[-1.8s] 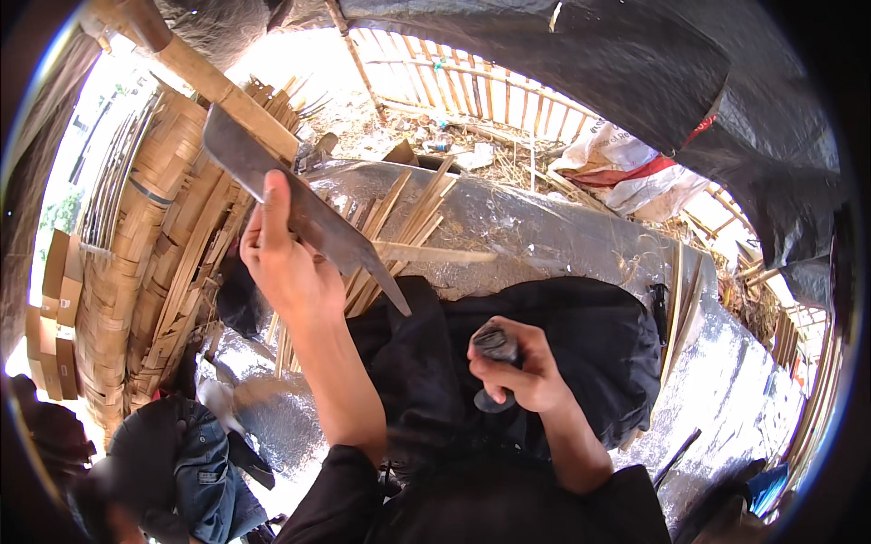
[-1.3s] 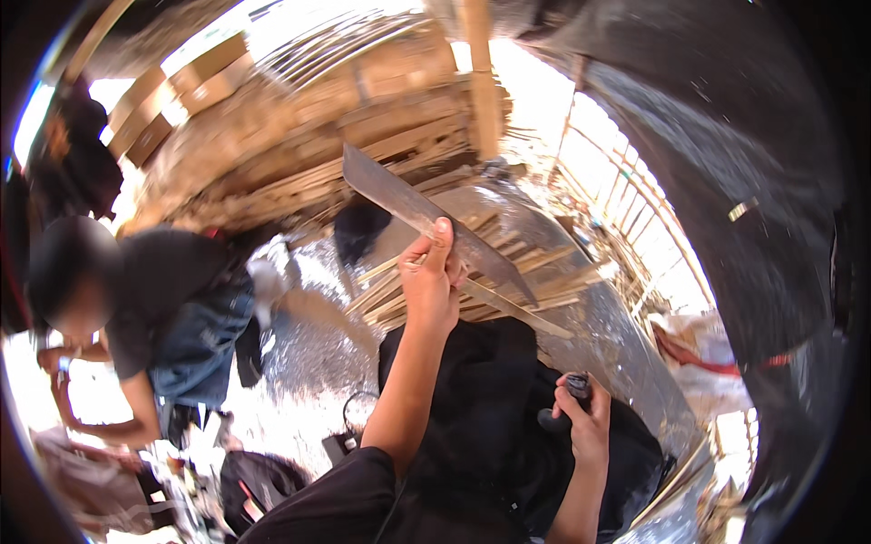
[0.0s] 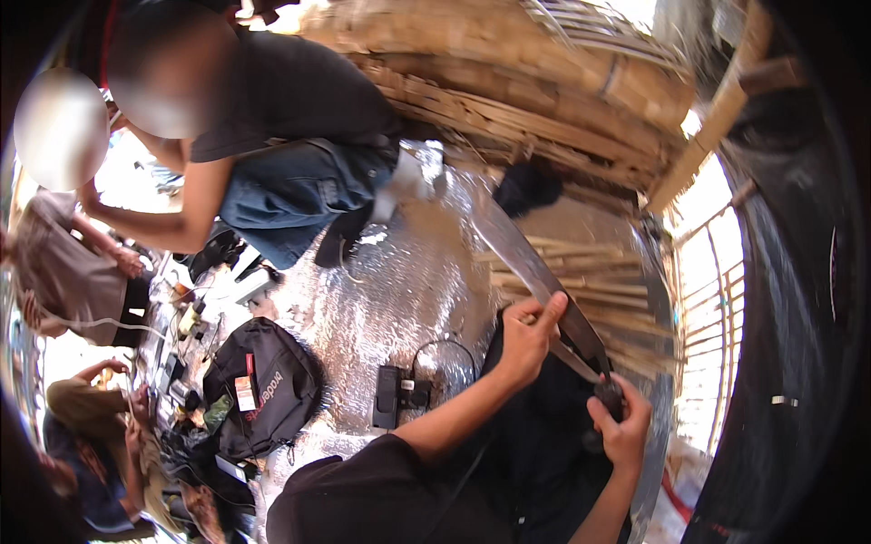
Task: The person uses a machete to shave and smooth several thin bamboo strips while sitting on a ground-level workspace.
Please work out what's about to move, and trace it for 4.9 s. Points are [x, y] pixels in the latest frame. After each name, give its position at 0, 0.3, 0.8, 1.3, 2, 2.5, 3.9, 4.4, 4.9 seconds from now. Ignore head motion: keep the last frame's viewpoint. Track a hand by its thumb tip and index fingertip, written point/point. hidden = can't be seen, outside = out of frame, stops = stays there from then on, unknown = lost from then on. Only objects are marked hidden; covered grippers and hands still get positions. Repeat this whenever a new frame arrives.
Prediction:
broad rusty machete blade: [538, 279] [524, 264] [584, 273] [747, 308] [766, 328] [687, 414] [680, 409] [690, 441] [729, 461]
dark curved machete handle: [606, 412] [606, 395] [619, 409] [672, 455] [686, 454] [618, 472] [616, 468] [640, 460] [668, 466]
thin bamboo strip: [572, 359] [565, 361] [588, 372] [712, 366] [728, 372] [725, 407] [709, 404] [711, 405] [708, 398]
left hand: [558, 292]/[557, 322] [558, 298]/[564, 317] [610, 323]/[607, 337] [733, 375]/[720, 383] [746, 383]/[737, 382] [753, 332]/[724, 354] [739, 333]/[716, 351] [731, 343]/[709, 358] [723, 335]/[700, 352]
right hand: [591, 402]/[603, 382] [587, 393]/[599, 368] [599, 398]/[610, 376] [714, 421]/[685, 420] [721, 423]/[701, 419] [658, 448]/[645, 451] [656, 438]/[640, 442] [655, 455]/[657, 461] [693, 463]/[686, 474]

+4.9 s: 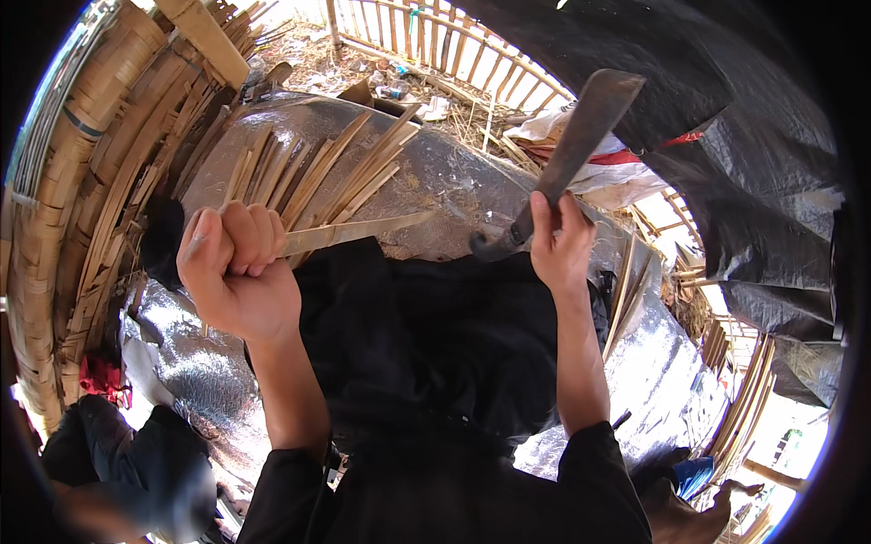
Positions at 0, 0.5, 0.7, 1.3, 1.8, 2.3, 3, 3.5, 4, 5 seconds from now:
broad rusty machete blade: [582, 136] [525, 187] [529, 162] [401, 170] [328, 180] [366, 195] [408, 202] [466, 188] [533, 284] [596, 396]
dark curved machete handle: [509, 237] [481, 249] [478, 240] [451, 311] hidden hidden hidden [494, 314] [523, 371] [559, 449]
thin bamboo strip: [347, 231] [341, 233] [340, 232] [374, 228] [407, 239] [425, 234] [400, 233] [396, 232] [370, 267] [335, 197]
left hand: [202, 218]/[224, 270] [208, 217]/[232, 267] [194, 227]/[224, 271] [235, 234]/[260, 277] [226, 288]/[281, 333] [248, 294]/[294, 336] [213, 273]/[250, 318] [195, 240]/[229, 283] [202, 295]/[244, 323] [189, 204]/[212, 244]
right hand: [536, 196]/[547, 211] [500, 227]/[507, 238] [494, 217]/[502, 219] [441, 234]/[443, 252] [410, 271]/[427, 273] [430, 265]/[444, 270] [448, 260]/[449, 255] [493, 240]/[484, 261] [606, 352]/[600, 346] [226, 270]/[233, 260]

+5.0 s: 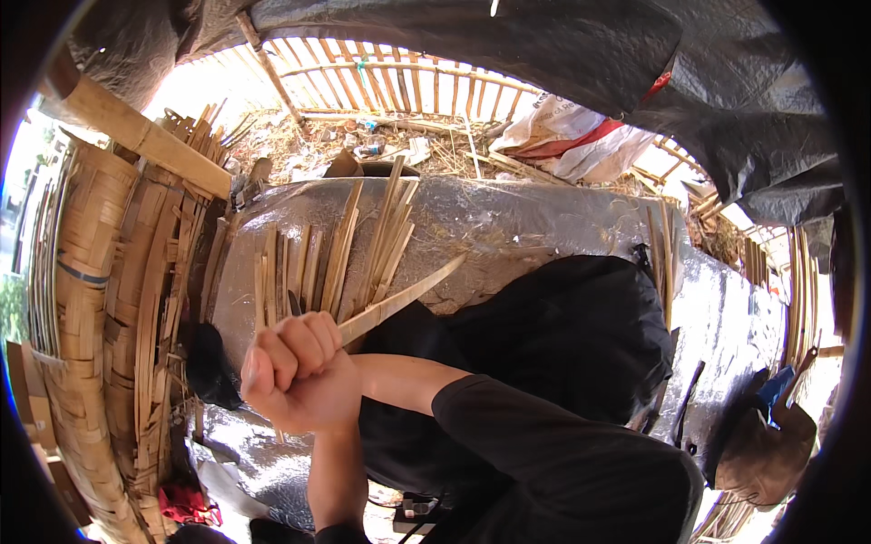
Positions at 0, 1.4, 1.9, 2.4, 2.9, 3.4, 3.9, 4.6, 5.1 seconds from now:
thin bamboo strip: [395, 301] [433, 258] [448, 281] [426, 310] [496, 300] [528, 278] [508, 273] [496, 277] [492, 275]
long machete with shiny handle: [294, 302] [507, 302] [503, 296] [643, 350] [705, 290] [700, 241] [622, 232] [698, 201] [669, 202]
left hand: [250, 359]/[287, 384] [263, 187]/[282, 245] [274, 232]/[295, 286] [237, 332]/[271, 369] [345, 432]/[368, 435] [484, 417]/[473, 422] [460, 419]/[444, 427] [431, 416]/[419, 420] [425, 408]/[412, 417]
right hand: [284, 380]/[287, 368] [482, 293]/[487, 280] [410, 291]/[416, 308] [538, 328]/[551, 344] [516, 329]/[535, 336] [495, 328]/[500, 325] [501, 317]/[508, 315] [494, 314]/[500, 325] [499, 293]/[501, 313]

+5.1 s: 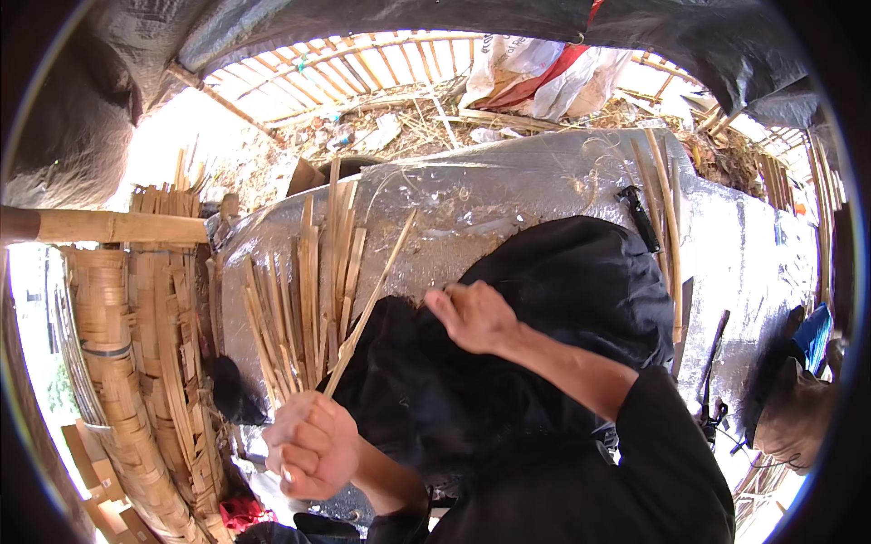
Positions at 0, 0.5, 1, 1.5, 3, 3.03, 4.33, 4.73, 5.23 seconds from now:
long machete with shiny handle: [381, 279] [400, 260] [399, 251] [349, 310] [389, 257] [385, 245] [367, 259] [401, 251] [423, 223]
left hand: [283, 458]/[304, 455] [268, 456]/[291, 453] [261, 454]/[287, 450] [284, 494]/[310, 472] [296, 467]/[320, 454] [300, 466]/[320, 454] [293, 453]/[311, 442] [288, 447]/[304, 438] [274, 439]/[293, 436]
right hand: [426, 298]/[447, 311] [444, 276]/[464, 298] [451, 280]/[472, 299] [427, 336]/[466, 338] [438, 298]/[465, 307] [438, 296]/[465, 306] [441, 283]/[466, 300] [445, 271]/[472, 288] [459, 258]/[481, 276]

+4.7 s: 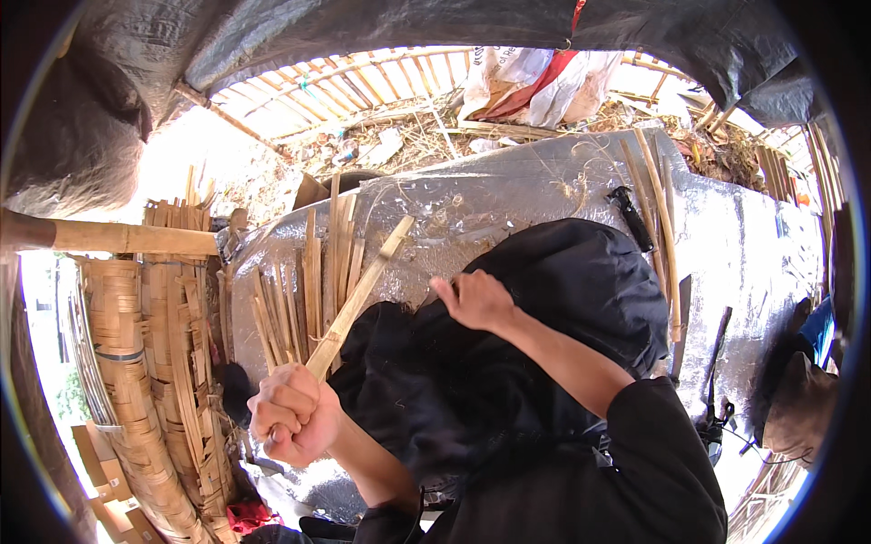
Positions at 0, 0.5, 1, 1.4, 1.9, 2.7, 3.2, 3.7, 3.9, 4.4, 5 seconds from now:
thin bamboo strip: [354, 302] [351, 301] [355, 298] [352, 303] [356, 300] [361, 296] [355, 296] [350, 295] [336, 299] [340, 337] [318, 316]
long machete with shiny handle: [395, 262] [417, 236] [410, 252] [369, 308] [349, 303] [393, 247] [413, 243] [436, 233] [444, 242] [444, 280] [446, 213]
left hand: [279, 430]/[295, 426] [267, 424]/[286, 424] [272, 420]/[287, 420] [285, 429]/[304, 421] [274, 434]/[302, 428] [276, 433]/[300, 428] [276, 434]/[297, 428] [287, 445]/[303, 425] [324, 427]/[307, 395] [453, 349]/[334, 227] [215, 434]/[257, 387]
right hand: [436, 280]/[464, 296] [451, 268]/[475, 285] [452, 277]/[477, 294] [432, 326]/[460, 331] [425, 338]/[452, 346] [434, 283]/[458, 297] [445, 272]/[469, 288] [464, 257]/[475, 291] [491, 278]/[503, 334] [507, 388]/[549, 444] [507, 267]/[502, 328]

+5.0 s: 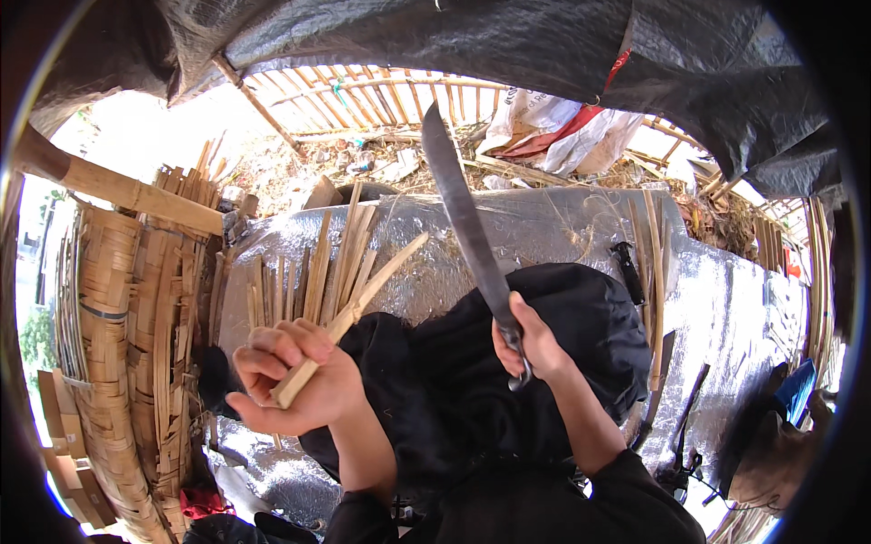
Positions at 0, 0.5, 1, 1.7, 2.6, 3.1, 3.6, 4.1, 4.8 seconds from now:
thin bamboo strip: [354, 310] [381, 300] [393, 299] [396, 297] [398, 295] [398, 293] [381, 290] [374, 289] [364, 294]
long machete with shiny handle: [472, 238] [340, 292] [340, 317] [349, 281] [367, 271] [428, 264] [417, 268] [427, 252] [445, 244]
left hand: [222, 411]/[278, 369] [289, 497]/[327, 418] [319, 421]/[343, 428] [317, 415]/[343, 420] [307, 410]/[327, 415] [302, 409]/[324, 414] [276, 400]/[296, 407] [258, 392]/[280, 401] [239, 390]/[268, 400]
right hand: [520, 297]/[505, 352] [417, 347]/[434, 363] [425, 354]/[451, 365] [412, 336]/[441, 345] [421, 306]/[443, 323] [450, 289]/[466, 308] [451, 286]/[471, 312] [446, 280]/[465, 308] [472, 277]/[487, 303]

